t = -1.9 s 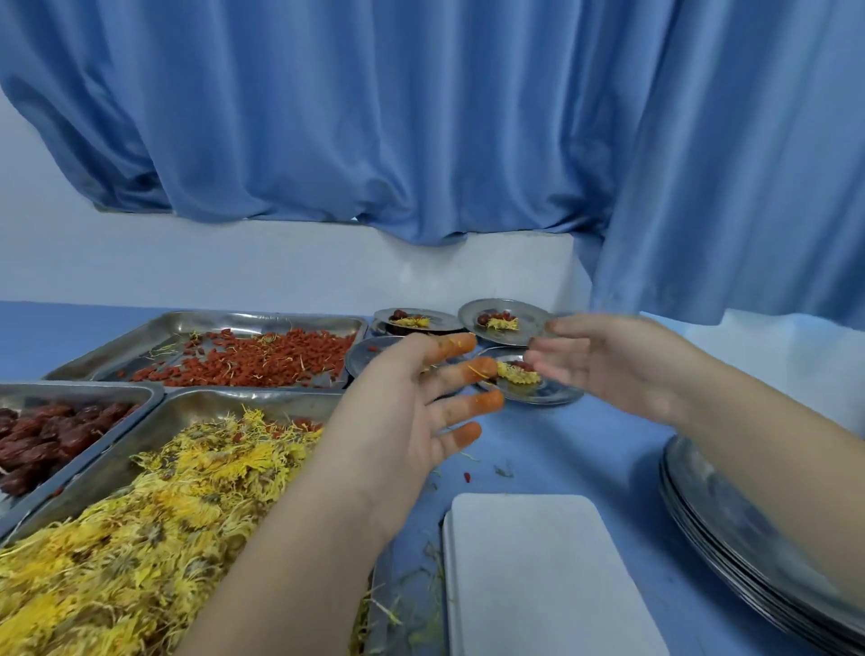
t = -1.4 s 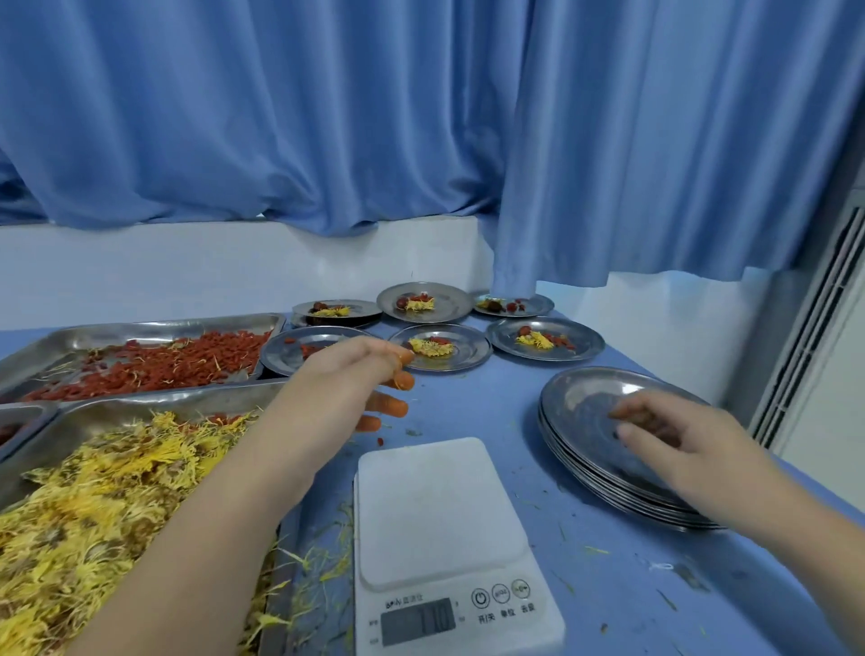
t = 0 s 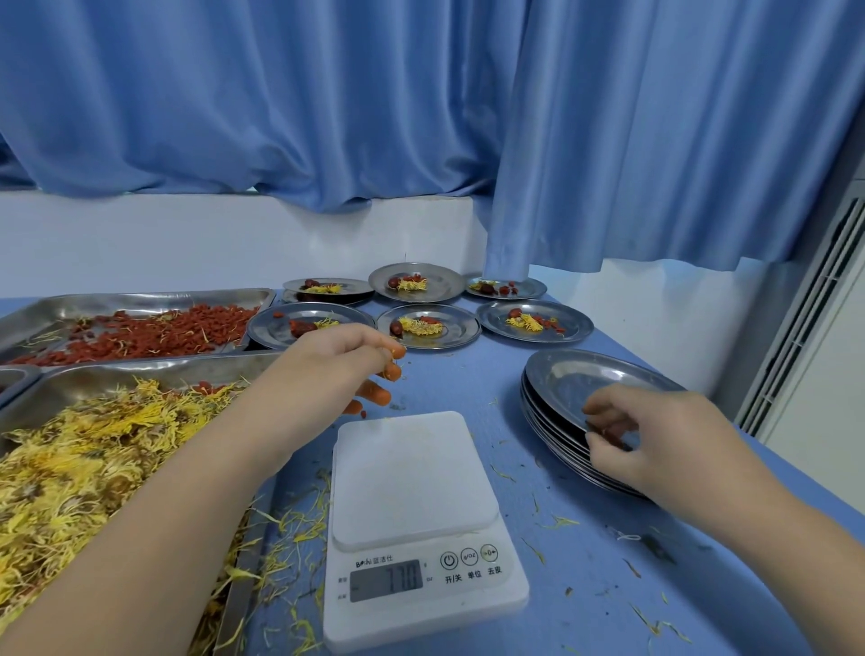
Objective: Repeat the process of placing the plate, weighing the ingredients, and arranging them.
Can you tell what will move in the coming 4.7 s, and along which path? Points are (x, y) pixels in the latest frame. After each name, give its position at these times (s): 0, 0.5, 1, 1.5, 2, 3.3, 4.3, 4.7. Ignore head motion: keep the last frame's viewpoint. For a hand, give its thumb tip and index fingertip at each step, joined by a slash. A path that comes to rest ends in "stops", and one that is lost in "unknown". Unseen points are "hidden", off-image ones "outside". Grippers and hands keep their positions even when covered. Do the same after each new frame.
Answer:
round steel plate: (608, 403) (612, 389) (467, 407) (414, 450) stops
left hand: (387, 345)/(411, 350) (386, 346)/(407, 351) (323, 311)/(340, 302) (325, 315)/(344, 303) (326, 319)/(344, 310) (330, 289)/(350, 278) (37, 360)/(68, 368) (104, 396)/(125, 379)
right hand: (589, 444)/(582, 421) (635, 428)/(613, 419) (542, 432)/(545, 446) (514, 499)/(496, 506) (528, 531)/(511, 537) (526, 557)/(515, 593) (466, 565)/(446, 603) (479, 532)/(458, 562)

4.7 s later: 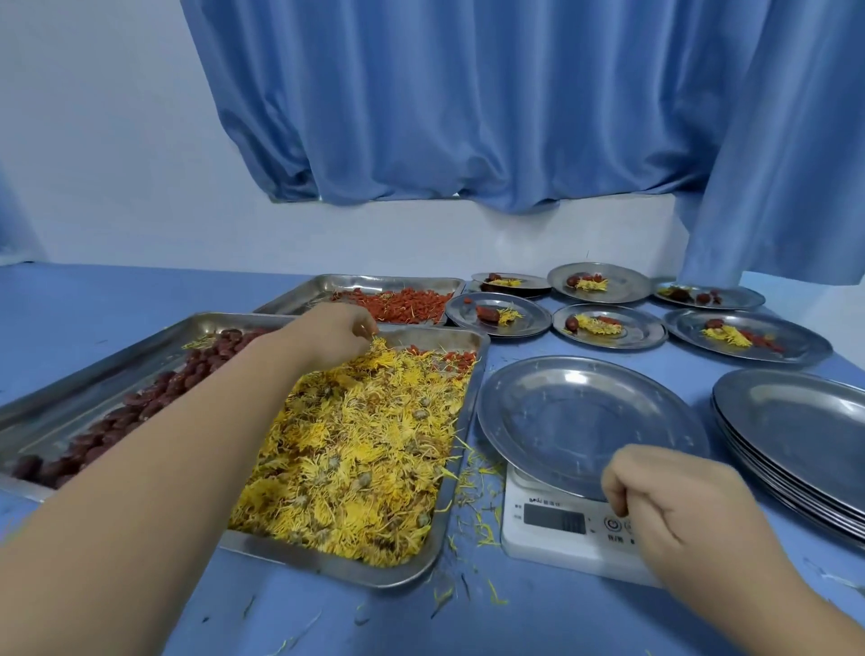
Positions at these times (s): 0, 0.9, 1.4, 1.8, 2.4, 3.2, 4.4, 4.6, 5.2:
dried yellow chrysanthemum: (370, 346) (357, 309) (402, 356) (474, 353) (587, 425) stops
dried red date: hidden hidden hidden hidden hidden hidden (362, 350) (468, 378) (551, 425)
left hand: (367, 340)/(377, 332) (385, 305)/(378, 311) (423, 342)/(432, 342) (489, 336)/(508, 333) (598, 317)/(608, 351) (232, 301)/(245, 316) (363, 352)/(375, 346) (472, 375)/(483, 369) (507, 378)/(500, 375)
right hand: (650, 491)/(626, 511) (661, 486)/(637, 504) (665, 488)/(643, 503) (674, 481)/(647, 494) (691, 470)/(663, 484) (468, 465)/(444, 466) (603, 399)/(571, 385) (660, 394)/(639, 373) (630, 379)/(618, 358)

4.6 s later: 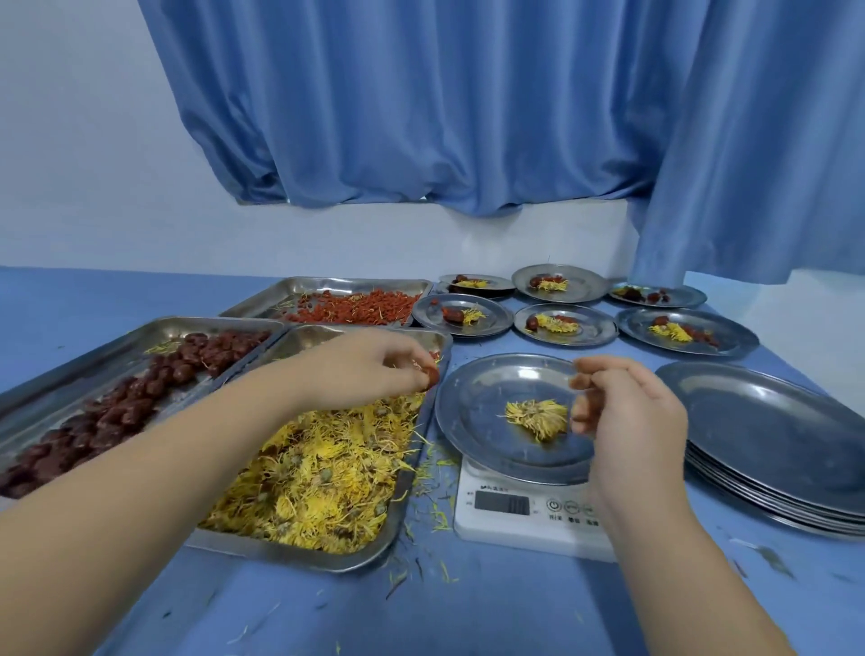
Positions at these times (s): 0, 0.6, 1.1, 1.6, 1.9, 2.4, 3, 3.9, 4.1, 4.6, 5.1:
dried red date: (427, 376) (505, 417) stops
pinch of red goji berries: hidden hidden hidden hidden (354, 326) (365, 303) (373, 301) (510, 369) (510, 361) (504, 368) (503, 377)
left hand: (429, 373)/(441, 368) (464, 376)/(458, 373) (351, 296)/(356, 303) (358, 323)/(361, 309) (345, 317)/(360, 322) (371, 310)/(372, 304) (371, 303)/(378, 302) (527, 353)/(539, 354) (518, 340)/(538, 341) (525, 348)/(529, 335) (504, 334)/(522, 342)
right hand: (596, 386)/(576, 368) (570, 374)/(555, 355) (525, 309)/(499, 307) (548, 296)/(524, 289) (548, 299)/(524, 293) (546, 299)/(522, 293) (558, 292)/(531, 286) (572, 265)/(548, 266) (564, 288)/(547, 300) (552, 314)/(549, 322) (555, 325)/(556, 335)

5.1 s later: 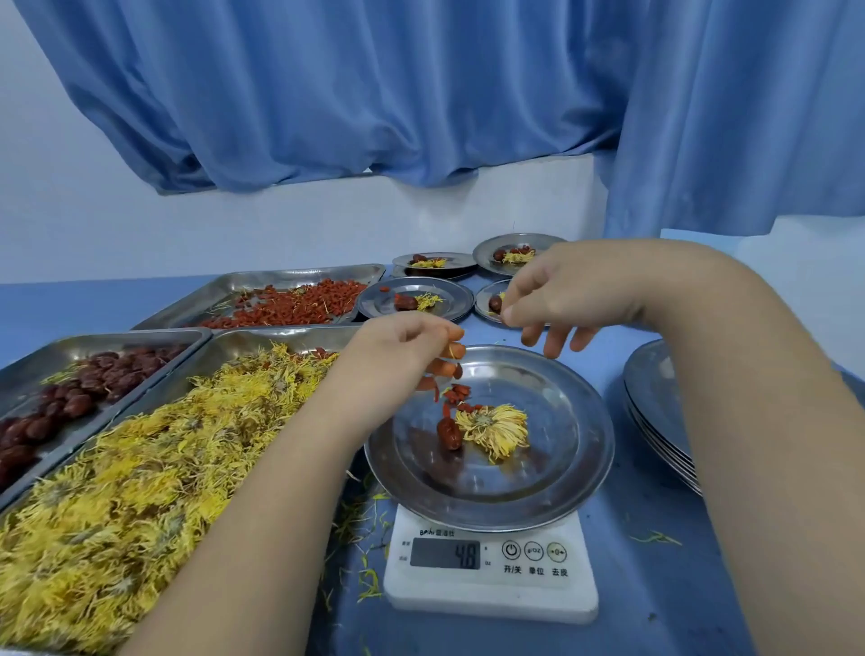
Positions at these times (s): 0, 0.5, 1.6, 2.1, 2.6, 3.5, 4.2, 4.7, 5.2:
round steel plate: (489, 436) (489, 436) (489, 436) (489, 436) (485, 427) (514, 357) (524, 262) (518, 279) (513, 295)
dried yellow chrysanthemum: (493, 429) (493, 429) (493, 429) (493, 429) (493, 429) (521, 356) (525, 270) (522, 286) (519, 301)
dried red date: (449, 433) (449, 433) (449, 433) (449, 433) (449, 433) (475, 364) (495, 268) (495, 281) (494, 295)
pinch of red goji berries: (449, 379) (455, 396) (455, 396) (455, 396) (455, 396) (471, 334) (509, 257) (507, 273) (505, 289)
left hand: (439, 330)/(462, 337) (453, 363)/(459, 326) (464, 371)/(462, 319) (433, 346)/(451, 321) (397, 312)/(405, 320) (345, 274)/(359, 271) (324, 278)/(361, 271) (328, 277)/(358, 272) (341, 283)/(359, 279)
right hand: (499, 313)/(503, 325) (518, 319)/(514, 328) (592, 458)/(568, 451) (595, 457)/(572, 455) (584, 457)/(600, 461) (627, 382)/(662, 372) (571, 287)/(589, 274) unknown

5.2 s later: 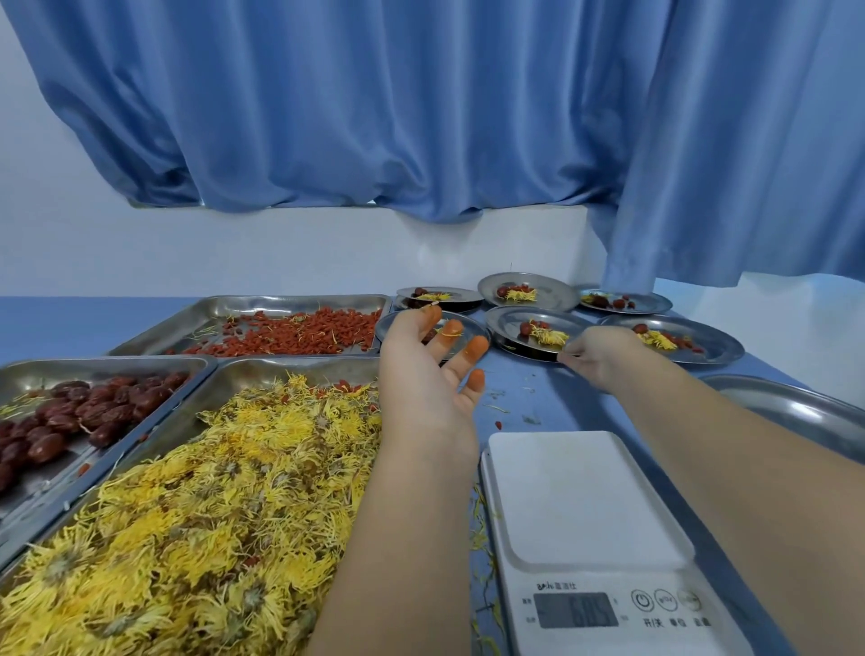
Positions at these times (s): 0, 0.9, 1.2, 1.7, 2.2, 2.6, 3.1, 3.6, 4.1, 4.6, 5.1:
round steel plate: (791, 419) (791, 419) (805, 445) (792, 423) (611, 446) (592, 460) stops
left hand: (437, 311)/(452, 307) (580, 357)/(599, 367) (573, 357)/(593, 368) (564, 357)/(582, 366) (472, 316)/(480, 312) (472, 320)/(478, 313) (477, 323)/(479, 315) (496, 330)/(497, 325) (515, 337)/(518, 331) (530, 356)/(548, 350) (455, 344)/(469, 352)
right hand: (568, 332)/(561, 336) (784, 493)/(779, 480) (823, 496)/(785, 454) (854, 473)/(861, 480) (745, 516)/(749, 540) (702, 540)/(695, 550) (697, 573)/(687, 579) (740, 613)/(679, 575) (738, 599)/(675, 583) (763, 544)/(750, 541) (710, 496)/(704, 509)

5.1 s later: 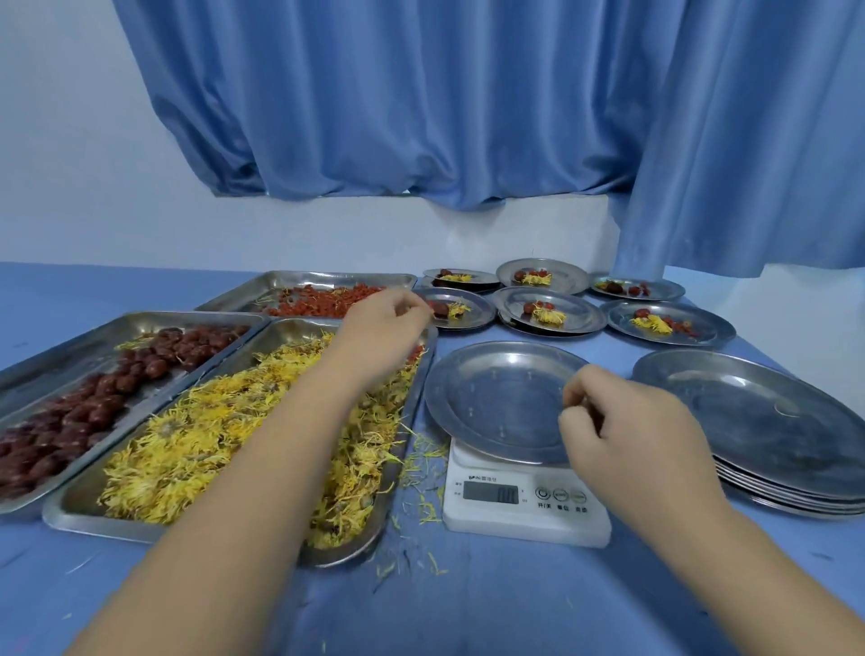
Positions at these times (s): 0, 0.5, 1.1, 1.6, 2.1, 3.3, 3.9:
dried yellow chrysanthemum: hidden (322, 356) (317, 328) (427, 342) (503, 401) stops
dried red date: hidden hidden hidden hidden hidden (201, 355) (181, 341)
left hand: (425, 304)/(436, 310) (320, 365)/(321, 351) (326, 326)/(329, 313) (430, 349)/(444, 308) (507, 319)/(524, 354) (181, 361)/(210, 357) (189, 347)/(184, 345)
right hand: (579, 413)/(573, 420) (546, 424)/(537, 430) (569, 425)/(552, 427) (590, 412)/(576, 418) (594, 413)/(579, 419) (374, 421)/(364, 415) (389, 416)/(376, 418)

